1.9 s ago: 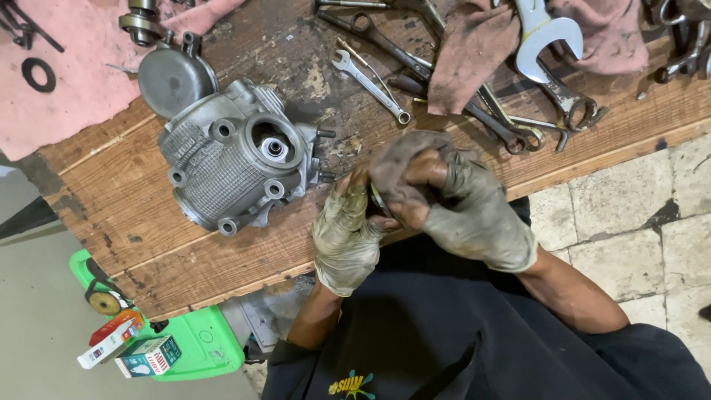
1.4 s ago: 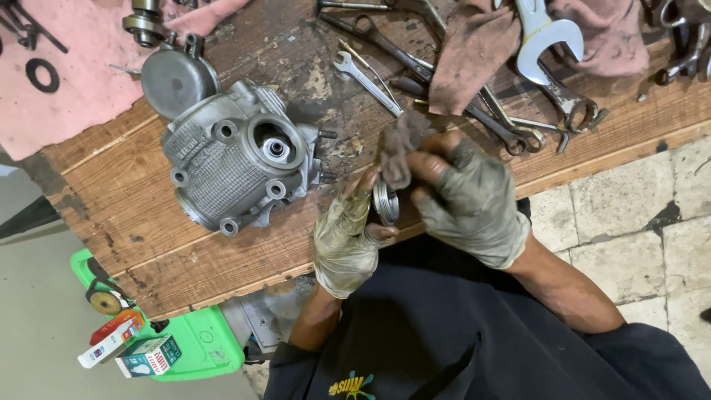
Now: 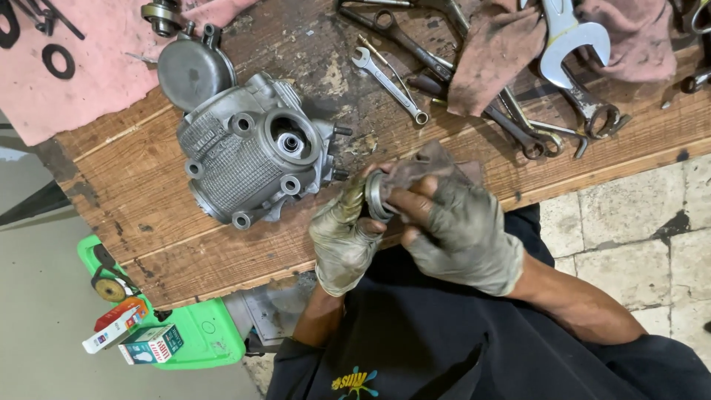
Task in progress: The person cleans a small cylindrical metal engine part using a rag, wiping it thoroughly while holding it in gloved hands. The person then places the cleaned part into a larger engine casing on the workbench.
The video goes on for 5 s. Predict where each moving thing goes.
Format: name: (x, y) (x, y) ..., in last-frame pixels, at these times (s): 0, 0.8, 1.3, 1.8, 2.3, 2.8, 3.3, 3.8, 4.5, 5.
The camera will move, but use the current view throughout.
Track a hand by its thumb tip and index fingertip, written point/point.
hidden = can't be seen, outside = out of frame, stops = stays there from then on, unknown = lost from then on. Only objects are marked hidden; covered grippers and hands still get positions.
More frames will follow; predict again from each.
round silver threaded metal cap: (379, 196) (388, 215) (371, 203) (386, 205) (389, 198) (394, 202) (387, 187) (390, 195) (421, 194) (388, 194)
small dirty gray-brown rag: (428, 169) (435, 175) (428, 174) (437, 173) (428, 170) (418, 159) (418, 167) (438, 177) (474, 181) (444, 168)
left hand: (402, 222)/(376, 169) (369, 235)/(393, 184) (369, 222)/(375, 187) (380, 225)/(385, 189) (389, 226)/(379, 183) (397, 225)/(393, 191) (412, 198)/(376, 154) (415, 205)/(351, 171) (431, 240)/(379, 168) (405, 240)/(381, 165)
right hand: (409, 217)/(384, 192) (452, 211)/(439, 192) (391, 232)/(390, 203) (419, 221)/(407, 226) (444, 192)/(437, 184) (415, 201)/(402, 181) (437, 214)/(421, 206) (418, 215)/(411, 171) (444, 182)/(439, 160) (416, 232)/(417, 194)

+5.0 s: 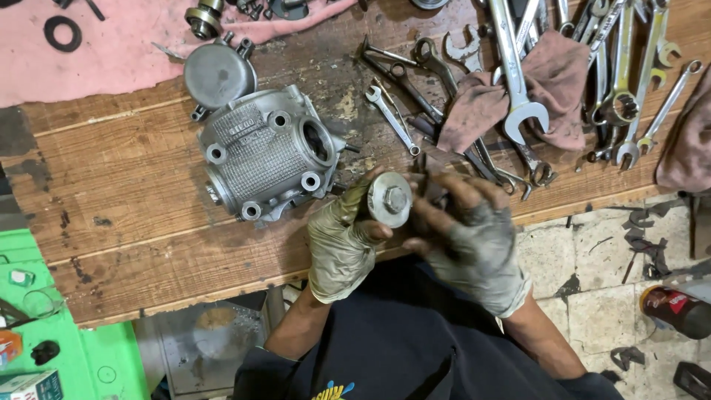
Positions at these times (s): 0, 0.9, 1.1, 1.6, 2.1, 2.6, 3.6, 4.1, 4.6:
round silver threaded metal cap: (390, 200) (396, 217) (396, 213) (420, 206) (422, 189) (430, 188) (489, 204) (495, 202) (486, 205)
small dirty gray-brown rag: (431, 189) (418, 138) stops
left hand: (402, 241)/(386, 175) (384, 241)/(390, 180) (403, 217)/(397, 151) (446, 115)/(467, 50) (408, 91)/(432, 43) (395, 159)/(422, 116) (491, 225)/(479, 160) (496, 231)/(499, 163) (485, 233)/(493, 167)
right hand: (408, 238)/(416, 202) (439, 178)/(448, 152) (412, 251)/(410, 204) outside outside outside (564, 234)/(584, 198) (599, 222)/(571, 193) (534, 205)/(526, 203)

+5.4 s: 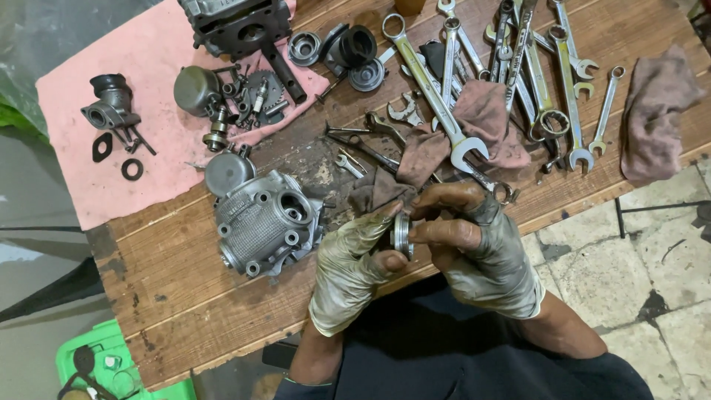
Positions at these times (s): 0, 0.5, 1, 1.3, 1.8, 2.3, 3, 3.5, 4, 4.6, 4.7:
round silver threaded metal cap: (402, 236) (404, 223) (397, 218) stops
left hand: (407, 251)/(398, 206) (413, 242)/(406, 195) (410, 244)/(394, 190) (408, 239)/(390, 190) (405, 236)/(388, 189) (409, 240)/(391, 180) (404, 242)/(392, 184) (405, 237)/(388, 183) (404, 233)/(388, 187) (418, 243)/(400, 193) (417, 241)/(397, 192)
right hand: (423, 227)/(411, 232) (434, 221)/(413, 223) (428, 216)/(404, 212) (428, 218)/(401, 213) (416, 223)/(400, 219) (414, 211)/(395, 205) (421, 215)/(398, 210) (417, 216)/(396, 214) (419, 215)/(399, 213) (411, 211)/(401, 211) (411, 211)/(401, 211)

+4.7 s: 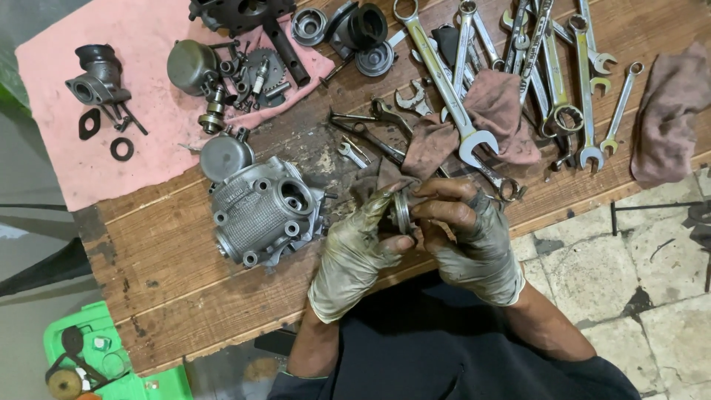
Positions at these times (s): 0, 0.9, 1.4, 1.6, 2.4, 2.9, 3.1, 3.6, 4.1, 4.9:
left hand: (423, 237)/(405, 185) (420, 230)/(403, 190) (419, 239)/(401, 182) (420, 235)/(403, 182) (414, 239)/(400, 186) (417, 234)/(402, 183) (424, 246)/(408, 187) (411, 237)/(398, 187) (409, 230)/(398, 188) (407, 232)/(392, 188)
right hand: (422, 208)/(412, 207) (417, 217)/(400, 213) (426, 220)/(404, 207) (429, 221)/(410, 205) (425, 220)/(407, 206) (421, 219)/(399, 214) (422, 213)/(405, 207) (424, 224)/(402, 214) (423, 230)/(399, 212) (409, 225)/(392, 210)

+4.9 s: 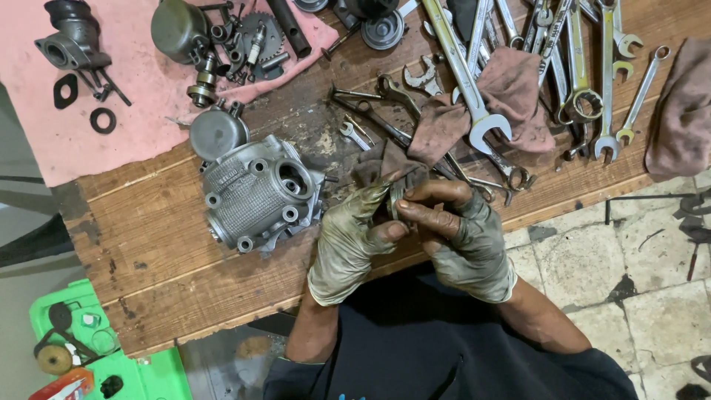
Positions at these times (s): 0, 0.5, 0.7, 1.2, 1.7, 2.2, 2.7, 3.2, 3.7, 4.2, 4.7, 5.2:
round silver threaded metal cap: (396, 201) (396, 205) (398, 206) (398, 208) (392, 209) (392, 206) (402, 213) (403, 216) (387, 199) (382, 189) (398, 211) (390, 204)
left hand: (415, 223)/(400, 175) (413, 214)/(400, 188) (421, 232)/(409, 189) (412, 232)/(400, 181) (412, 232)/(401, 190) (410, 228)/(403, 185) (426, 246)/(411, 187) (416, 258)/(392, 174) (408, 236)/(377, 168) (406, 209)/(365, 157) (414, 238)/(373, 164) (414, 231)/(377, 171)
right hand: (420, 217)/(403, 201) (427, 223)/(404, 207) (432, 223)/(404, 208) (431, 233)/(401, 215) (430, 222)/(411, 208) (418, 227)/(400, 222) (425, 211)/(403, 210) (430, 189)/(408, 194) (419, 220)/(402, 189) (419, 227)/(404, 197) (421, 200)/(393, 193) (432, 201)/(406, 192)

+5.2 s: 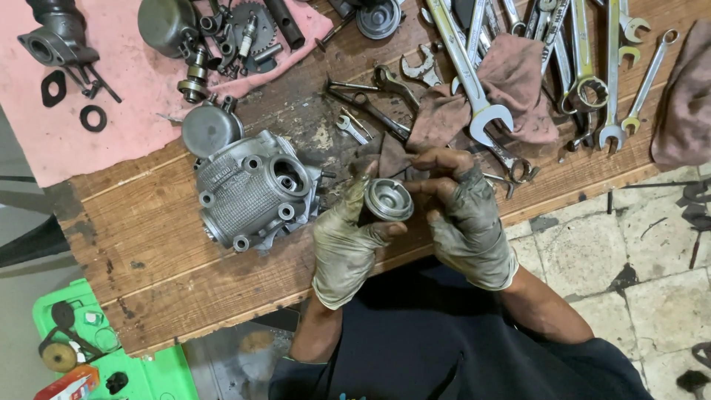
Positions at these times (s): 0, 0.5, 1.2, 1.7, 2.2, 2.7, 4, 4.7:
round silver threaded metal cap: (389, 200) (395, 198) (365, 226) (373, 230) (396, 240) (391, 212) (277, 155) (281, 161)
left hand: (414, 227)/(375, 166) (414, 225)/(379, 159) (380, 265)/(345, 188) (394, 264)/(347, 194) (420, 284)/(355, 204) (385, 278)/(293, 222) (249, 151)/(231, 117) (246, 145)/(227, 111)
right hand: (432, 197)/(405, 188) (432, 199)/(405, 198) (393, 197)/(386, 193) (393, 210)/(399, 194) (420, 264)/(408, 218) (409, 237)/(389, 170) (284, 174)/(265, 136) (288, 179)/(274, 142)

